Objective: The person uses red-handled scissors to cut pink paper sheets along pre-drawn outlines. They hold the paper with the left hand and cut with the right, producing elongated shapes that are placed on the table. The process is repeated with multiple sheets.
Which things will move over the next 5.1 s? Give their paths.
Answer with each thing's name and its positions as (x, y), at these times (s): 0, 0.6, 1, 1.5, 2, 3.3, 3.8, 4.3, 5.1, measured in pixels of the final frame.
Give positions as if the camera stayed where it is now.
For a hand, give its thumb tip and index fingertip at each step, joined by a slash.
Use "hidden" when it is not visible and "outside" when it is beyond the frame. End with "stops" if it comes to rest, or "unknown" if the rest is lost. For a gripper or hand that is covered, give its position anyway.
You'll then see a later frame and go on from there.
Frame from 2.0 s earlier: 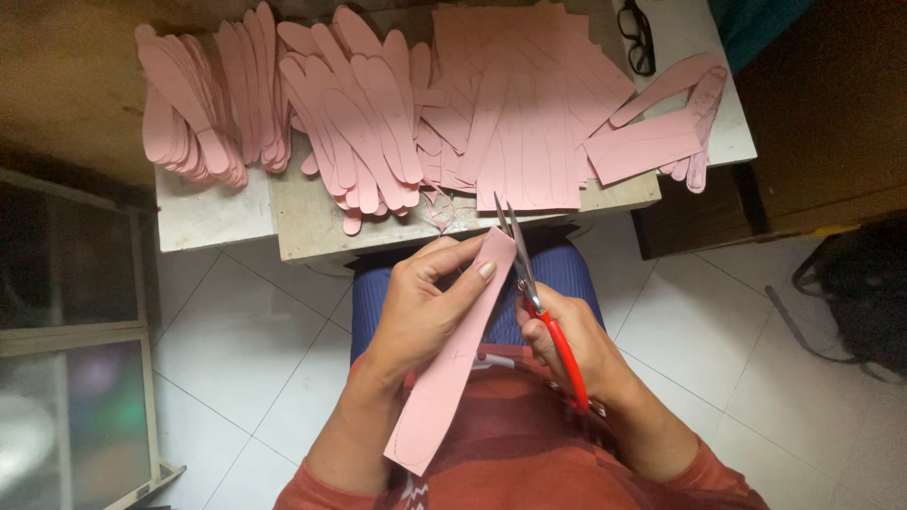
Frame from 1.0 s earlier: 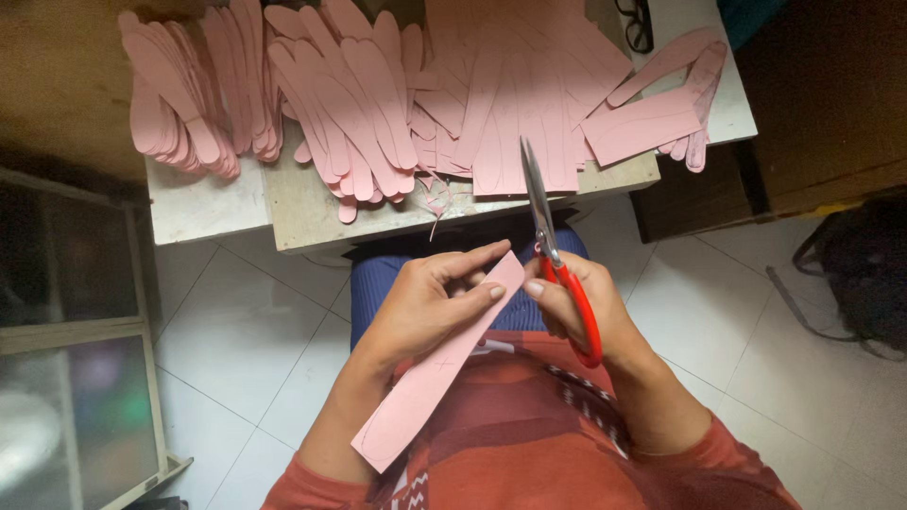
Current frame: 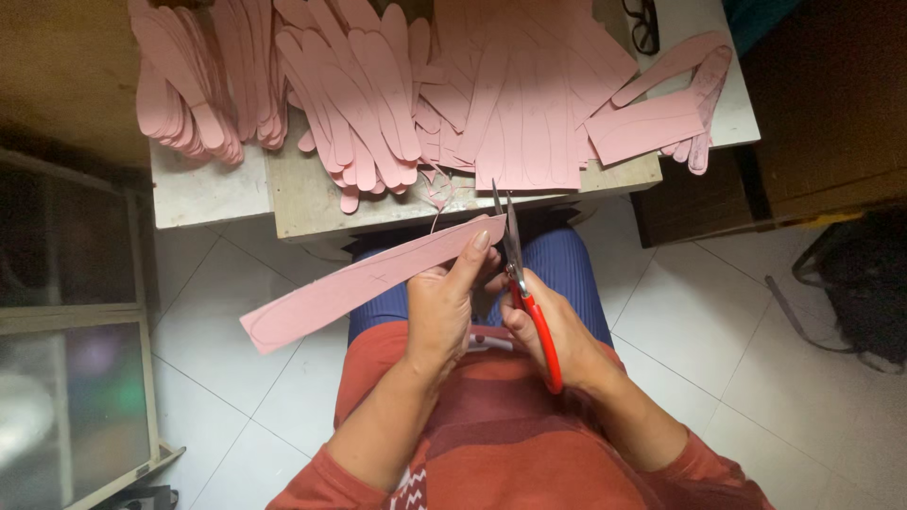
red-handled scissors: (523, 290) (524, 296) (526, 297) (528, 300) (527, 300) (529, 304) (527, 303) (530, 308) (527, 315)
pink paper strip with drawn outline: (373, 278) (376, 274) (378, 276) (369, 266) (362, 243) (358, 210) (375, 172) (392, 168) (399, 164)
left hand: (480, 239)/(485, 227) (487, 244)/(489, 243) (489, 246)/(495, 247) (484, 247)/(491, 246) (480, 241)/(470, 223) (478, 253)/(466, 220) (481, 249)/(459, 219) (488, 257)/(465, 224) (473, 262)/(449, 224)
right hand: (511, 316)/(492, 288) (520, 321)/(495, 301) (519, 316)/(506, 312) (518, 316)/(520, 327) (526, 323)/(496, 308) (526, 321)/(519, 331) (523, 323)/(504, 320) (524, 332)/(514, 318) (513, 325)/(531, 339)

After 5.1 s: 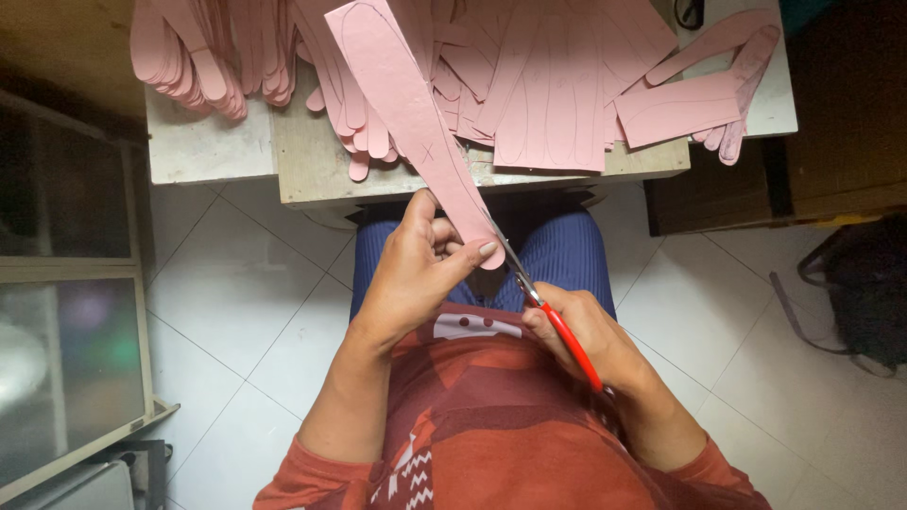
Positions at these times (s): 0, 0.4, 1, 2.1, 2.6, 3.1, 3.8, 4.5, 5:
red-handled scissors: (539, 300) (536, 296) (544, 297) (551, 307) (553, 318) (572, 347) (566, 357) (525, 233) (536, 282)
pink paper strip with drawn outline: (417, 132) (431, 119) (473, 145) (487, 188) (479, 184) (501, 228) (492, 219) (512, 260) (498, 260)
left hand: (488, 242)/(465, 201) (475, 216)/(457, 183) (502, 237)/(487, 204) (497, 232)/(490, 210) (493, 219)/(487, 200) (494, 227)/(488, 207) (490, 218)/(483, 197) (501, 227)/(494, 199) (487, 221)/(488, 205)
right hand: (524, 311)/(540, 325) (523, 311)/(535, 320) (528, 303)/(523, 295) (528, 307)/(506, 267) (531, 299)/(516, 288) (526, 313)/(510, 278) (524, 308)/(518, 294) (525, 303)/(523, 295) (521, 299)/(519, 301)

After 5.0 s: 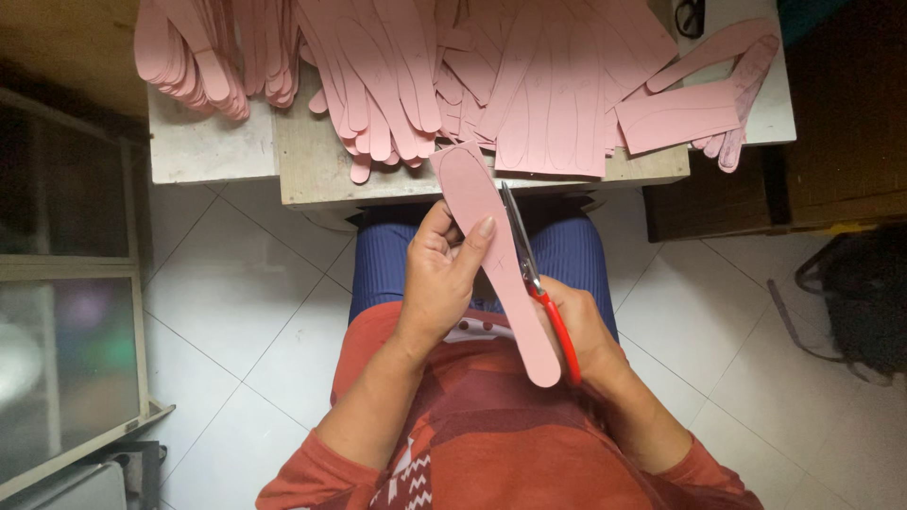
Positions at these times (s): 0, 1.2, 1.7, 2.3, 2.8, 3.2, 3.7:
red-handled scissors: (536, 286) (539, 295) (541, 297) (548, 290) (553, 294) (550, 293) (560, 280)
pink paper strip with drawn outline: (499, 264) (504, 289) (505, 291) (520, 316) (520, 321) (504, 314) (509, 319)
left hand: (488, 225)/(489, 209) (498, 236)/(493, 208) (498, 237)/(492, 208) (506, 242)/(503, 211) (509, 242)/(507, 211) (499, 230)/(499, 209) (531, 232)/(532, 219)
right hand: (521, 303)/(519, 305) (526, 303)/(516, 289) (528, 298)/(520, 298) (531, 294)/(522, 273) (543, 296)/(529, 293) (538, 300)/(531, 296) (552, 293)/(523, 244)

